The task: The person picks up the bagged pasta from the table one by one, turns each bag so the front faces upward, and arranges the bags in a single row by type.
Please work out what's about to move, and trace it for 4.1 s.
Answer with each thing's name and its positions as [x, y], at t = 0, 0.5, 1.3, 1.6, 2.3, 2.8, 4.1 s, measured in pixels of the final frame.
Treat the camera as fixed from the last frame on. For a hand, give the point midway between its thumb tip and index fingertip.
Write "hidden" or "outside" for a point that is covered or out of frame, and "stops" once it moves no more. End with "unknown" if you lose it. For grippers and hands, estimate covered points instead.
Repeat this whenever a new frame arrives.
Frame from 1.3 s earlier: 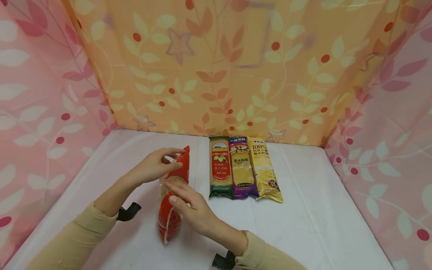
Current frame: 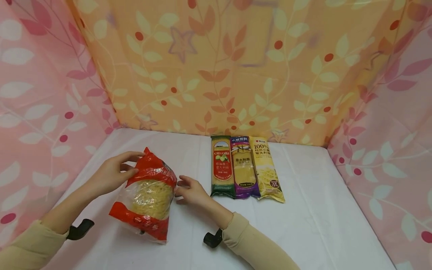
red bag of spiral pasta: [149, 197] [142, 201] [170, 193] [169, 193] [169, 190] [170, 165] [172, 149]
left hand: [139, 165] [129, 176] [155, 173] [154, 180] [154, 181] [155, 155] [169, 149]
right hand: [175, 184] [166, 184] [190, 171] [193, 179] [189, 179] [188, 155] [180, 151]

